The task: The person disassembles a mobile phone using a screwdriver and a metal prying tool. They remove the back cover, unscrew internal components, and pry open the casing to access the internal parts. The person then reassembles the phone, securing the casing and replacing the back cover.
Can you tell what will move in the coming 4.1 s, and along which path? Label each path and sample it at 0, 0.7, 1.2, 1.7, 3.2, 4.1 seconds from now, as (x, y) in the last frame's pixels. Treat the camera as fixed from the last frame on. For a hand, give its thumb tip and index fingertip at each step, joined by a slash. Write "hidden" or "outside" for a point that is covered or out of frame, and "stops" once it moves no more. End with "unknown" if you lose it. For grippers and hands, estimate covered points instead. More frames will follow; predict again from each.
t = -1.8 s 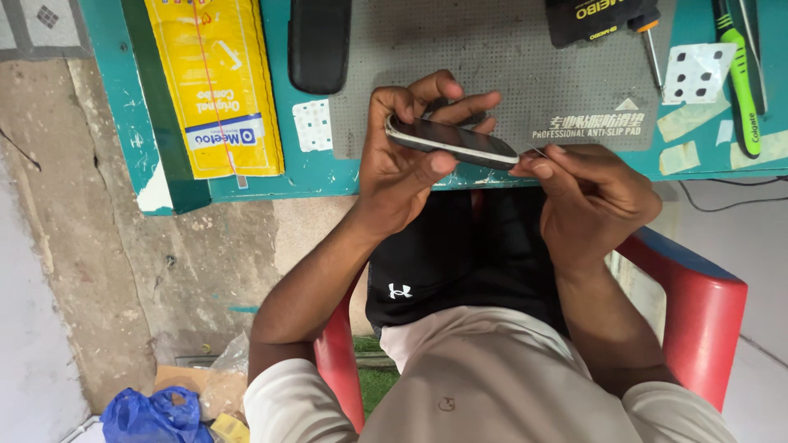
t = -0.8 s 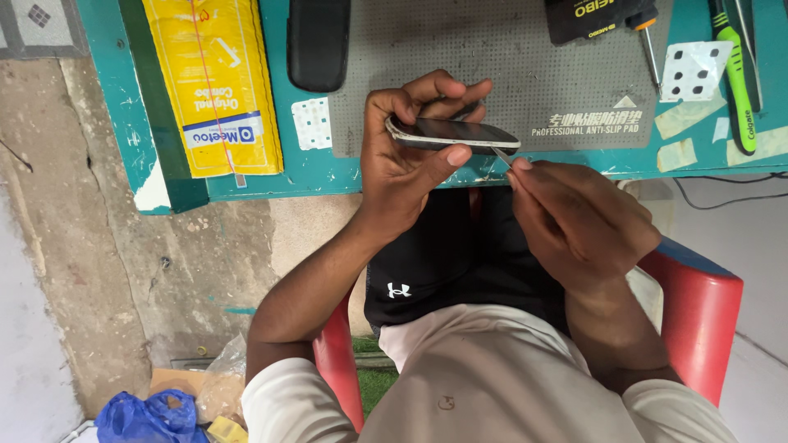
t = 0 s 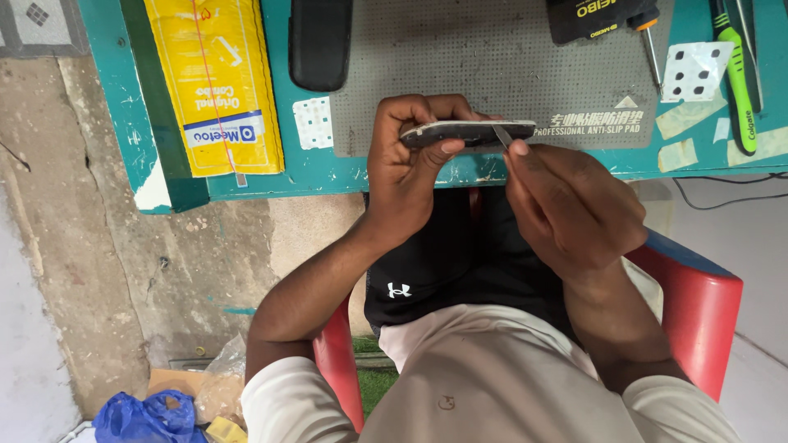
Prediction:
black smartphone with white frame: (468, 133) (470, 141) (475, 151) (471, 151) (467, 152) (441, 114)
thin metal prying blade: (504, 137) (509, 143) (519, 156) (517, 152) (509, 160) (564, 144)
left hand: (452, 144)/(437, 124) (461, 151)/(460, 133) (470, 159)/(469, 153) (468, 160)/(467, 150) (462, 162)/(460, 152) (427, 124)/(411, 106)
right hand: (509, 148)/(519, 146) (517, 151)/(533, 146) (538, 162)/(546, 157) (547, 143)/(539, 133) (531, 159)/(531, 148) (577, 135)/(586, 126)

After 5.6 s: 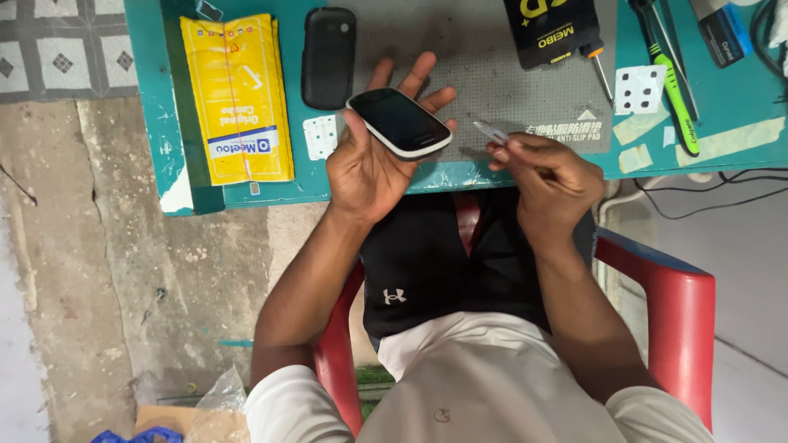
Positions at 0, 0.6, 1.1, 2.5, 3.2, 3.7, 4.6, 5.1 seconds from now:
black smartphone with white frame: (399, 122) (403, 98) (408, 103) (425, 122) (427, 118) (432, 122) (431, 126) (431, 129)
thin metal prying blade: (491, 132) (485, 145) (502, 124) (492, 133) (496, 141) (501, 143) (499, 147) (500, 167)
left hand: (346, 113)/(389, 64) (363, 103)/(368, 50) (413, 114)/(394, 70) (426, 129)/(416, 95) (429, 136)/(416, 84) (433, 140)/(426, 86) (423, 134)/(424, 90) (421, 141)/(420, 90)
right hand: (505, 147)/(511, 146) (499, 135)/(506, 125) (501, 114)/(518, 107) (487, 144)/(511, 141) (505, 157)/(525, 146) (511, 149)/(529, 136) (506, 161)/(522, 146) (516, 193)/(530, 176)

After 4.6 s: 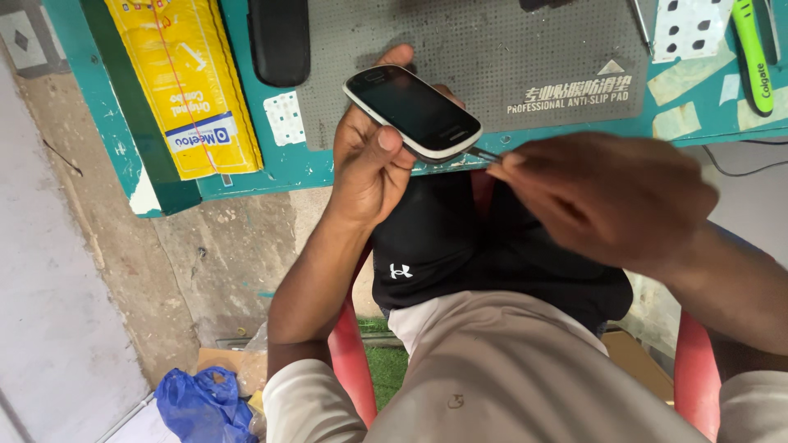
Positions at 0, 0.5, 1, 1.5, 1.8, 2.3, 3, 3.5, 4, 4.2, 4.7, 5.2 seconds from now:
black smartphone with white frame: (412, 112) (410, 119) (394, 111) (406, 123) (406, 121) (407, 121) (405, 121) (406, 121) (407, 121) (409, 121) (408, 123) (410, 127)
thin metal prying blade: (485, 155) (482, 187) (483, 166) (476, 172) (476, 171) (476, 169) (477, 168) (478, 167) (477, 166) (477, 163) (482, 160) (491, 148)
left hand: (396, 133)/(406, 57) (391, 146)/(399, 60) (345, 114)/(405, 74) (351, 116)/(426, 95) (351, 115)/(426, 91) (350, 114)/(427, 88) (351, 115)/(426, 91) (351, 116)/(427, 92) (353, 116)/(426, 92) (353, 117)/(426, 92) (359, 127)/(415, 90) (354, 135)/(421, 87)
right hand: (498, 170)/(512, 158) (507, 215)/(516, 207) (503, 189)/(507, 180) (489, 191)/(504, 185) (488, 189)/(507, 186) (465, 177)/(482, 174) (460, 175)/(482, 170) (462, 171)/(481, 168) (459, 168)/(477, 164) (458, 168)/(476, 164) (463, 168)/(486, 167) (499, 178)/(526, 161)

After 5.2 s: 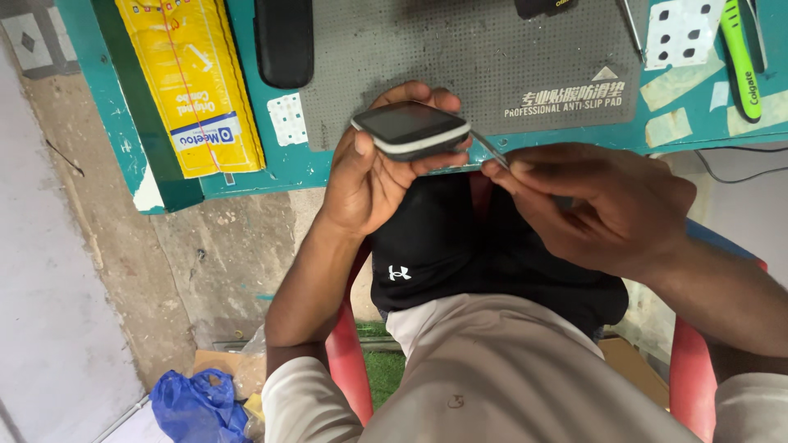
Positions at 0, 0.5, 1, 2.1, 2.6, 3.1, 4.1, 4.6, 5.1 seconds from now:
black smartphone with white frame: (411, 129) (412, 129) (422, 122) (426, 146) (426, 144) (428, 144) (436, 157) (420, 145) (407, 138)
thin metal prying blade: (490, 149) (471, 192) (472, 182) (463, 186) (454, 187) (456, 184) (472, 185) (469, 188) (468, 154)
left hand: (357, 135)/(423, 91) (353, 133)/(399, 56) (430, 168)/(391, 60) (480, 159)/(407, 126) (480, 153)/(410, 119) (480, 154)/(414, 126) (486, 173)/(434, 118) (469, 158)/(388, 86) (439, 160)/(374, 106)
right hand: (497, 179)/(524, 161) (466, 225)/(461, 202) (481, 203)/(495, 196) (477, 205)/(479, 203) (463, 204)/(472, 202) (465, 200)/(467, 188) (489, 180)/(496, 168) (479, 205)/(492, 186) (491, 155)/(488, 138)

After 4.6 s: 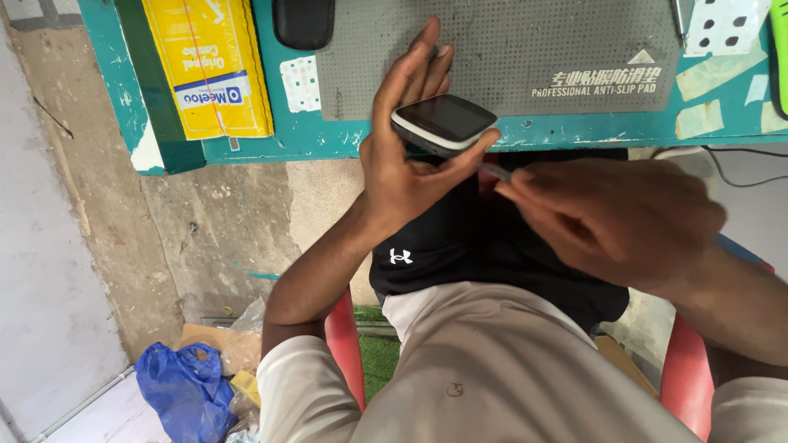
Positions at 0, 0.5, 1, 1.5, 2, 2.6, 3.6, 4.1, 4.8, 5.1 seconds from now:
black smartphone with white frame: (445, 123) (434, 114) (434, 109) (430, 108) (430, 108) (432, 105) (433, 101) (433, 104) stops
thin metal prying blade: (496, 171) (500, 134) (487, 132) (490, 123) (493, 111) (492, 104) (495, 100) (490, 104) stops
left hand: (492, 142)/(419, 55) (465, 140)/(403, 76) (445, 134)/(396, 67) (437, 113)/(399, 84) (439, 110)/(400, 87) (437, 103)/(400, 101) (437, 96)/(398, 95) (443, 100)/(401, 98) (452, 104)/(404, 102) (455, 104)/(407, 100)
right hand: (506, 190)/(522, 170) (525, 136)/(525, 117) (503, 160)/(506, 134) (503, 145)/(506, 122) (507, 129)/(509, 103) (510, 119)/(504, 94) (504, 116)/(500, 85) (502, 136)/(507, 110) (494, 132)/(502, 101) (512, 143)/(511, 115)

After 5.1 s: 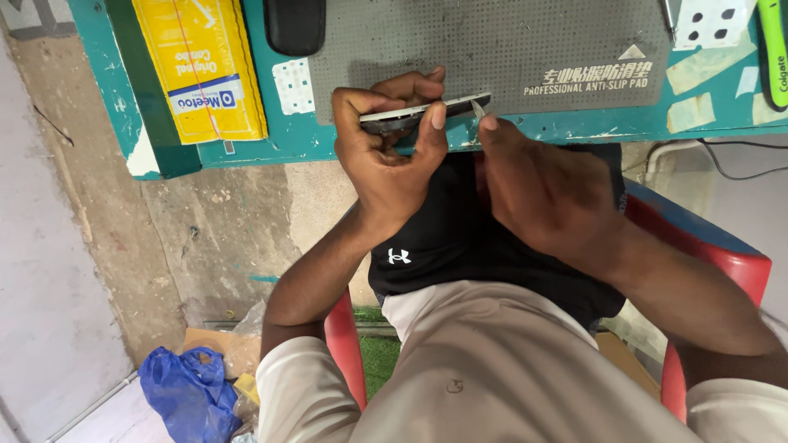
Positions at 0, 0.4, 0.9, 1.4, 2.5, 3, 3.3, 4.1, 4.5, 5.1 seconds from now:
black smartphone with white frame: (425, 112) (429, 120) (424, 122) (421, 115) (423, 104) (423, 107) (424, 102) (419, 110) (456, 115) (470, 134)
thin metal prying blade: (479, 110) (487, 124) (486, 133) (478, 135) (477, 114) (479, 128) (482, 115) (486, 140) (510, 96) (493, 122)
left hand: (444, 107)/(397, 105) (456, 127)/(402, 106) (446, 134)/(397, 94) (449, 131)/(392, 73) (453, 110)/(393, 87) (454, 123)/(387, 61) (456, 110)/(392, 72) (454, 123)/(348, 54) (475, 142)/(405, 76) (492, 161)/(452, 91)
right hand: (501, 145)/(496, 118) (505, 147)/(513, 136) (503, 152)/(504, 135) (500, 150)/(496, 140) (501, 143)/(500, 123) (498, 144)/(502, 139) (503, 138)/(498, 116) (506, 156)/(501, 145) (515, 131)/(511, 107) (491, 161)/(490, 135)

